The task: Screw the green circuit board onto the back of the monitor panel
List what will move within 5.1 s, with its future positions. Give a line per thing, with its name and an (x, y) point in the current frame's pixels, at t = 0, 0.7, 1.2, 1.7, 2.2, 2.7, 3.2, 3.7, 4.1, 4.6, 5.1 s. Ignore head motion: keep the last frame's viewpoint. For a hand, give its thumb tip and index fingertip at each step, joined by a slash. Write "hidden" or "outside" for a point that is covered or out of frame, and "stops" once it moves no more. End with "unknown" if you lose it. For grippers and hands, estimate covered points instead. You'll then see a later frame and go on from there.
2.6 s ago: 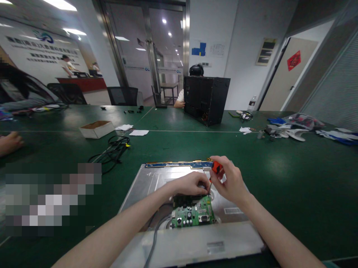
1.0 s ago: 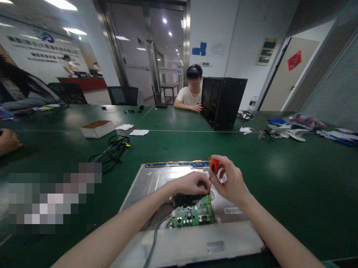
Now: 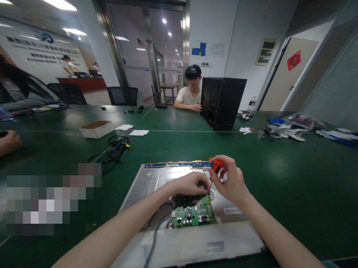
right hand: (211, 171)/(215, 160) (210, 171)/(214, 160) (214, 169)/(209, 157) (213, 170)/(215, 159) (214, 169)/(210, 157) (210, 171)/(209, 161) (213, 170)/(211, 157) (215, 171)/(213, 160) (213, 170)/(211, 160) (213, 170)/(217, 160) (219, 171)/(213, 160)

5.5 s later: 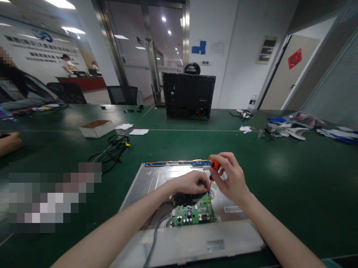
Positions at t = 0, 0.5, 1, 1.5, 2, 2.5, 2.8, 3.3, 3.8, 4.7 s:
right hand: (214, 169)/(210, 159) (211, 170)/(212, 159) (215, 167)/(210, 155) (213, 169)/(219, 160) (210, 171)/(215, 161) (212, 171)/(215, 161) (210, 171)/(216, 159) (214, 170)/(209, 155) (211, 170)/(210, 159) (211, 170)/(217, 160)

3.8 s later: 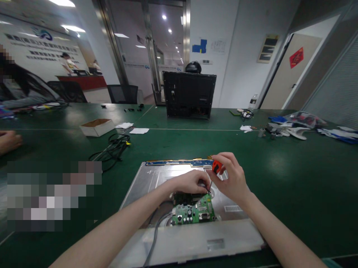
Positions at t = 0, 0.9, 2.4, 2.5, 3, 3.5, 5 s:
right hand: (212, 169)/(211, 158) (212, 170)/(217, 160) (211, 170)/(217, 161) (211, 168)/(216, 160) (214, 169)/(215, 159) (216, 170)/(219, 159) (215, 169)/(211, 157)

